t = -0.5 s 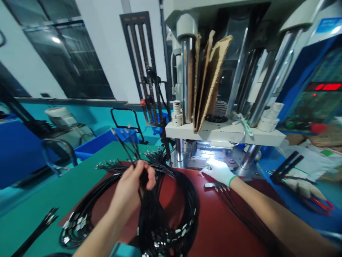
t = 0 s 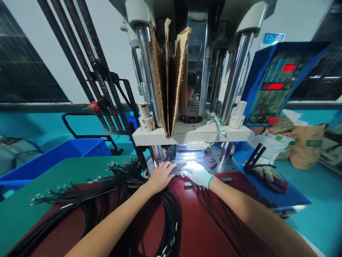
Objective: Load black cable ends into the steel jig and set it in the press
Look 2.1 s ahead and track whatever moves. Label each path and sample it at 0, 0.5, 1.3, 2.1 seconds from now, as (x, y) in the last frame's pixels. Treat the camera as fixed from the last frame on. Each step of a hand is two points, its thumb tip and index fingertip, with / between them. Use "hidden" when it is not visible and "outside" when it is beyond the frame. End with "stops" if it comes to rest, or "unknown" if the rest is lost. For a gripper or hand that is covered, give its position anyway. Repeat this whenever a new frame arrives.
empty steel jig bar: (181, 172) (189, 175) (184, 175) (183, 176)
left hand: (174, 175)/(177, 168) (174, 175)/(176, 173) (175, 179)/(175, 175) (210, 180)/(211, 180)
right hand: (183, 173)/(183, 174) (200, 148)/(203, 147) outside (274, 217)/(261, 208)

